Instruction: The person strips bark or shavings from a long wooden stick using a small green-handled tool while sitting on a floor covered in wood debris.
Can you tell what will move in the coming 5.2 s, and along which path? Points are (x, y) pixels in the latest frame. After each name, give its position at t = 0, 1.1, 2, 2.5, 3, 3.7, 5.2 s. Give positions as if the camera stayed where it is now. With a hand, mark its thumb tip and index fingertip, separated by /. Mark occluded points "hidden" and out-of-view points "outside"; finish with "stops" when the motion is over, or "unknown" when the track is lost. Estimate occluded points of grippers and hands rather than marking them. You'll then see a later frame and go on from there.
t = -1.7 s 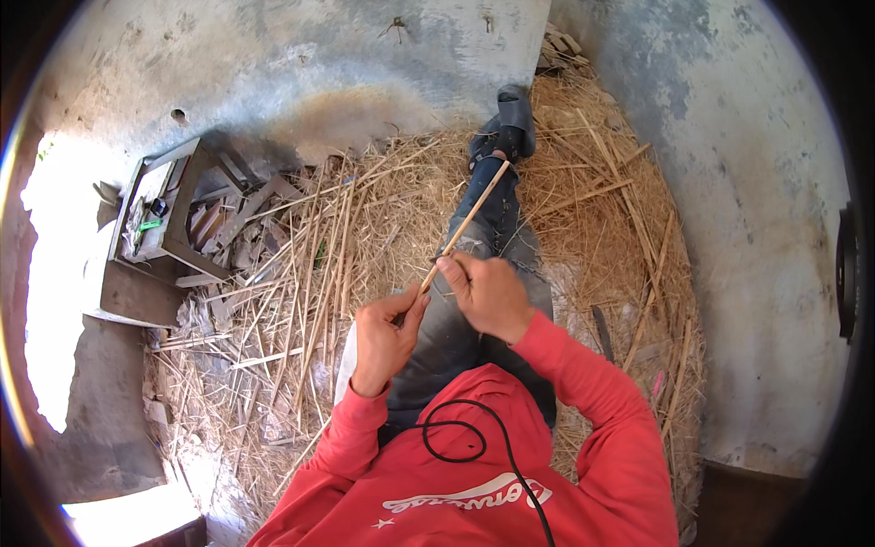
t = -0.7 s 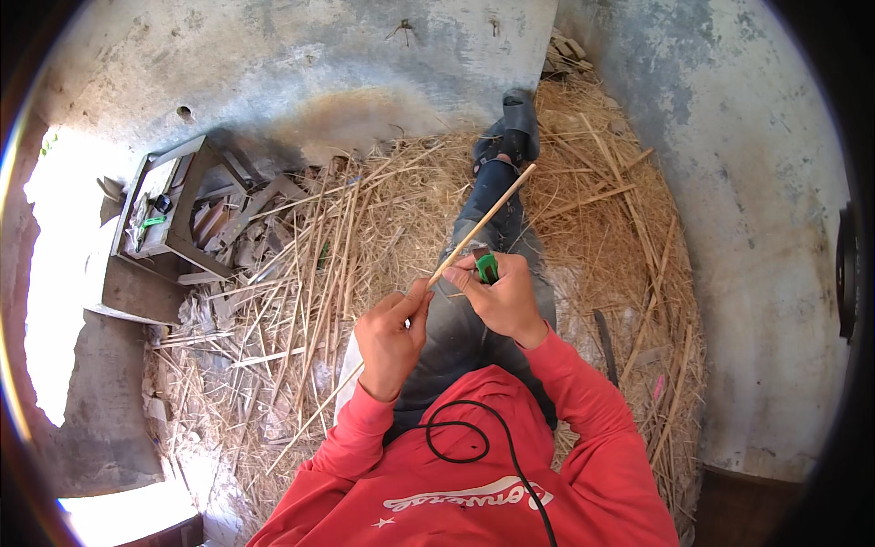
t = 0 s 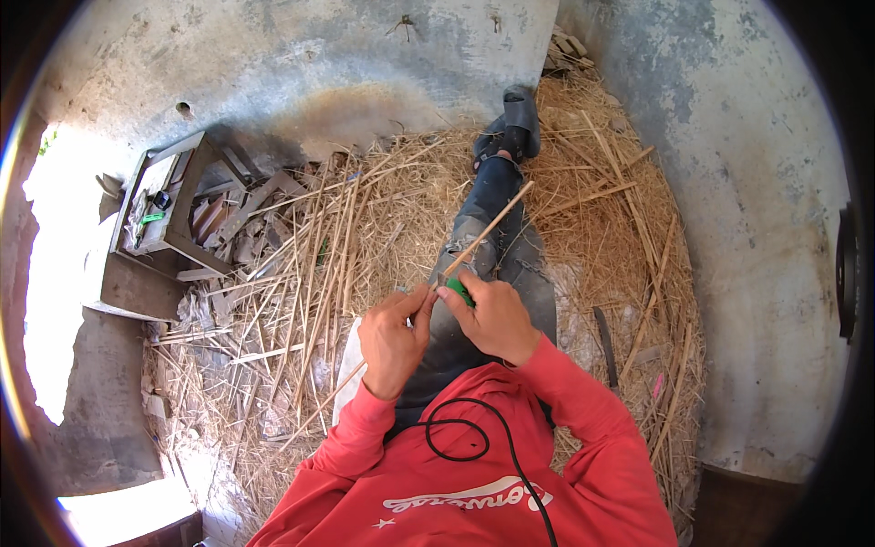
long thin wooden stick: (432, 290) (421, 298) (417, 301) (411, 302) (417, 315) (410, 310) (416, 306)
green utility knife: (458, 289) (467, 275) (484, 255) (509, 231) (489, 265) (497, 259) (454, 289)
left hand: (429, 296)/(426, 291) (420, 309)/(416, 304) (413, 312)/(410, 306) (400, 319)/(399, 311) (413, 325)/(411, 316) (410, 317)/(405, 313) (416, 311)/(412, 310)
right hand: (443, 291)/(461, 297) (452, 275)/(462, 272) (468, 251)/(475, 255) (498, 229)/(498, 244) (467, 268)/(470, 272) (480, 258)/(488, 268) (454, 264)/(473, 269)

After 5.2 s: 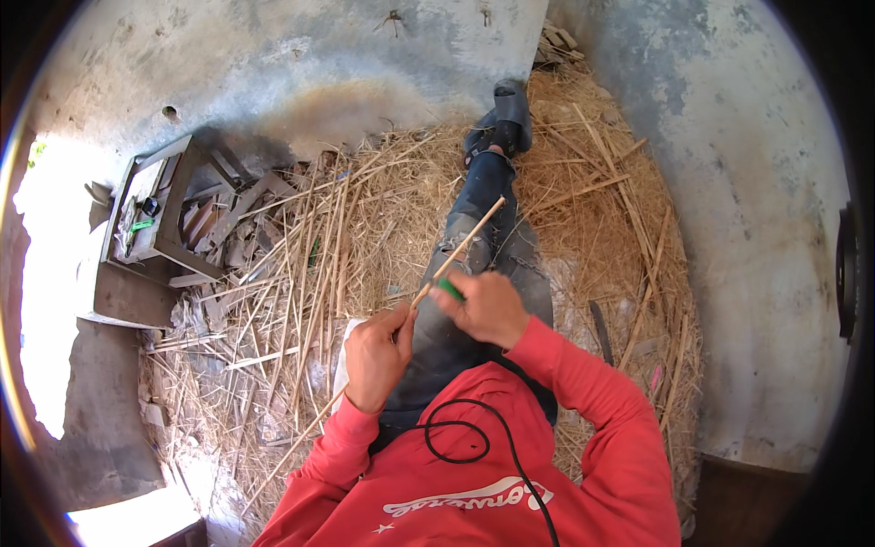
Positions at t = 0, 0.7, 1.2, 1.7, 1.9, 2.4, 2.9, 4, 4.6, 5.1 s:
green utility knife: (450, 289) (455, 282) (459, 278) (488, 238) (459, 264) (459, 281) (454, 281) (528, 218) (515, 232) (560, 214)
left hand: (412, 313)/(408, 312) (399, 322)/(397, 318) (410, 316)/(407, 314) (410, 321)/(407, 318) (406, 321)/(403, 318) (414, 318)/(409, 313) (408, 323)/(403, 319) (397, 332)/(393, 327) (403, 327)/(398, 320) (407, 331)/(406, 326)
right hand: (449, 264)/(469, 268) (512, 196)/(513, 209) (450, 274)/(460, 273) (473, 235)/(485, 244) (452, 253)/(463, 256) (443, 282)/(465, 285) (442, 280)/(463, 284) (515, 203)/(522, 226) (486, 232)/(490, 218) (542, 194)/(540, 205)

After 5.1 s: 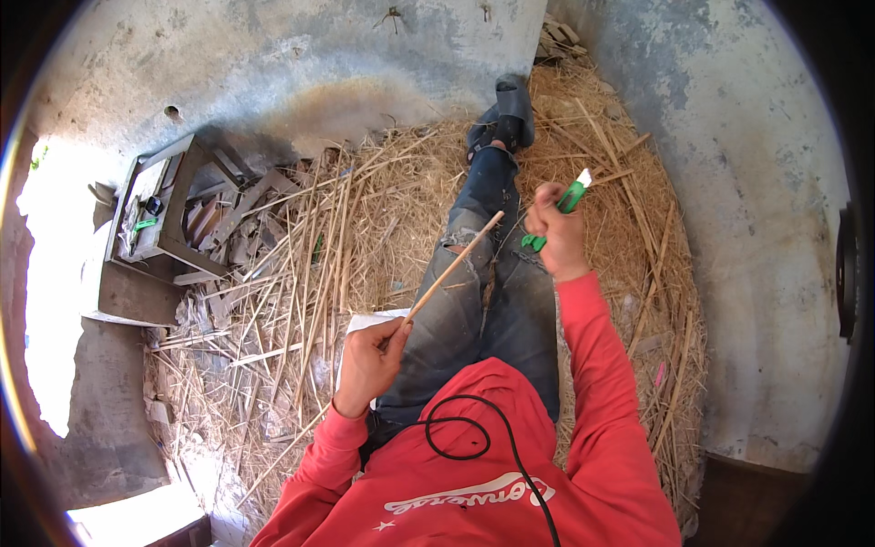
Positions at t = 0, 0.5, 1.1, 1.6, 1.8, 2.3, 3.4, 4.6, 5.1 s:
long thin wooden stick: (409, 316) (415, 315) (413, 312) (411, 313) (415, 315) (410, 315) (417, 316) (421, 305) (419, 296)
green utility knife: (561, 208) (460, 285) (454, 279) (452, 274) (498, 218) (516, 225) hidden (445, 278) (465, 268)
left hand: (407, 326)/(406, 321) (414, 323)/(415, 318) (410, 324)/(415, 328) (411, 323)/(413, 323) (414, 322)/(415, 323) (407, 327)/(414, 334) (416, 324)/(425, 337) (417, 310)/(432, 326) (419, 306)/(419, 300)
right hand: (542, 188)/(540, 199) (451, 281)/(468, 281) (450, 278)/(470, 276) (444, 283)/(468, 277) (485, 225)/(501, 235) (504, 219)/(512, 236) (477, 232)/(487, 242) (439, 272)/(453, 291) (434, 277)/(453, 277)

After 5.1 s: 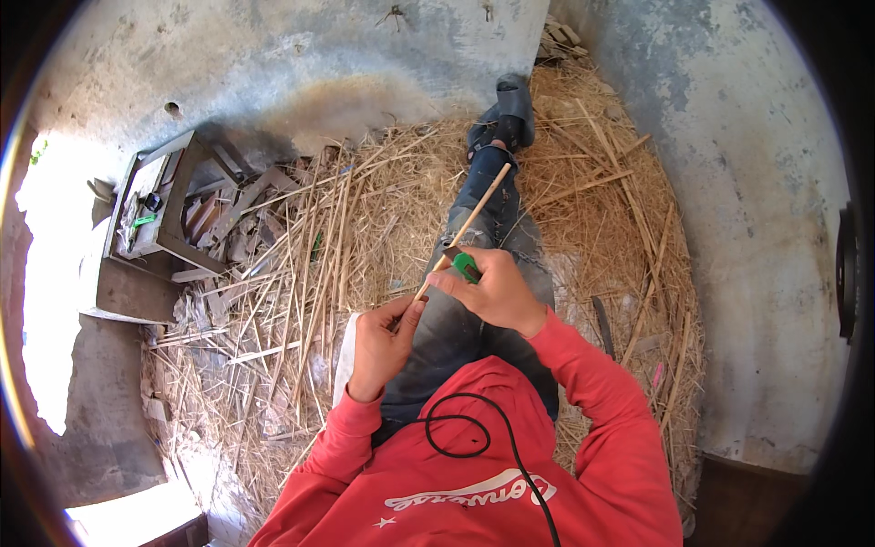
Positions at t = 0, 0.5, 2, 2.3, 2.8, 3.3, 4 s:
long thin wooden stick: (420, 294) (400, 280) (460, 276) (477, 264) (503, 248) (505, 203) (448, 159)
green utility knife: (466, 267) (496, 258) (541, 247) (586, 231) (667, 203) (636, 207) (478, 286)
left hand: (420, 304)/(420, 298) (399, 291)/(398, 290) (405, 320)/(408, 322) (371, 328)/(372, 331) (323, 326)/(322, 327) (353, 313)/(361, 333) (450, 301)/(453, 301)
right hand: (436, 275)/(454, 276) (471, 253)/(473, 247) (525, 214)/(526, 235) (595, 185)/(592, 204) (692, 163)/(684, 178) (632, 166)/(621, 164) (451, 295)/(452, 286)

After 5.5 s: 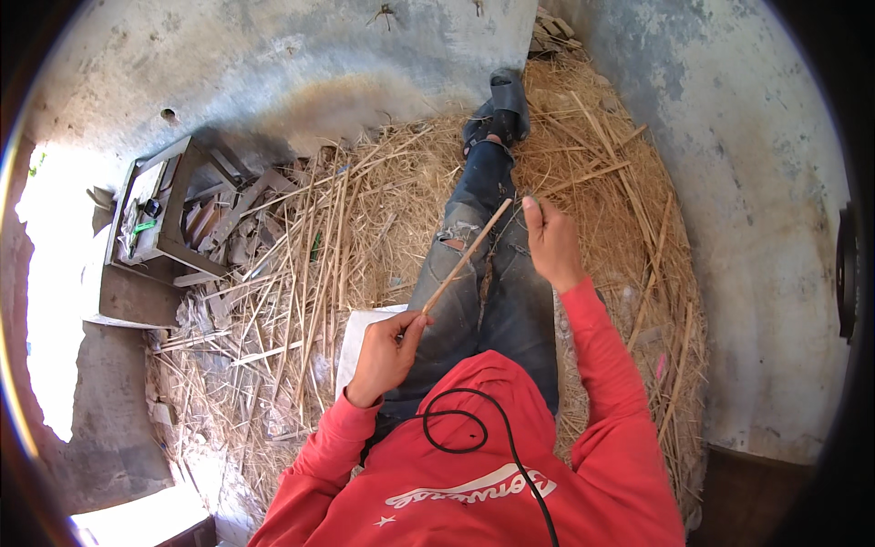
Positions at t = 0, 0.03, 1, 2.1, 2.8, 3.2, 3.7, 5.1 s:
long thin wooden stick: (428, 306) (425, 307) (427, 304) (419, 308) (417, 299) (418, 299) (419, 297) (412, 295)
green utility knife: (525, 202) (523, 205) (459, 278) (504, 192) (445, 273) (444, 281) (452, 273) (438, 274)
left hand: (422, 320)/(427, 322) (422, 317)/(427, 319) (423, 317)/(431, 320) (417, 317)/(427, 326) (415, 309)/(422, 313) (416, 309)/(423, 311) (416, 309)/(419, 307) (410, 307)/(412, 307)
right hand: (520, 201)/(524, 218) (509, 213)/(516, 227) (452, 268)/(465, 268) (489, 191)/(500, 206) (431, 278)/(452, 278) (441, 269)/(454, 263) (436, 272)/(456, 273) (422, 279)/(442, 278)

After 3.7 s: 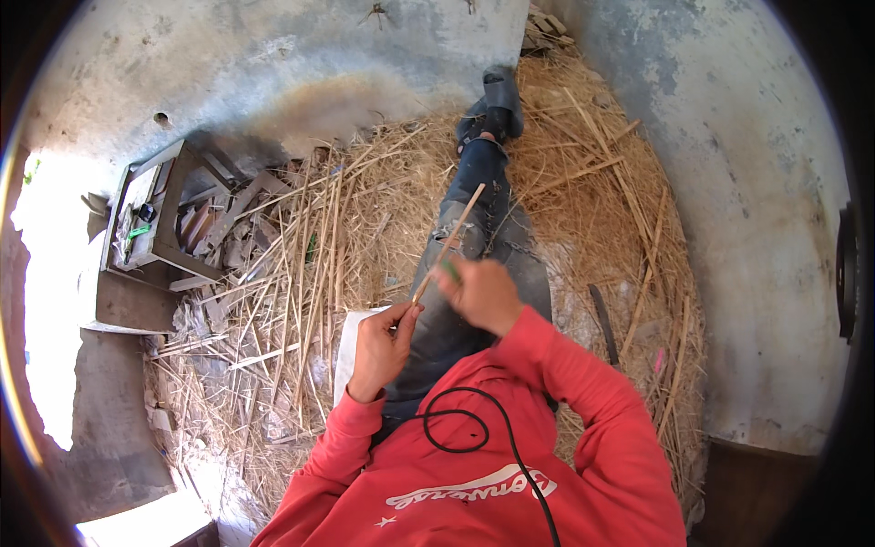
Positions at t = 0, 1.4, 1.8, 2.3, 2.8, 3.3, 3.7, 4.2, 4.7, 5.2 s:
green utility knife: (450, 273) (436, 275) (441, 271) (439, 272) (437, 273) (469, 245) (495, 222) (440, 287) (448, 253) (462, 237)
right hand: (434, 273)/(454, 273) (420, 279)/(440, 279) (430, 270)/(448, 269) (515, 174)/(517, 197) (426, 267)/(448, 271) (488, 185)/(493, 201) (464, 219)/(463, 228) (424, 284)/(444, 285) (428, 259)/(446, 258) (439, 237)/(460, 241)

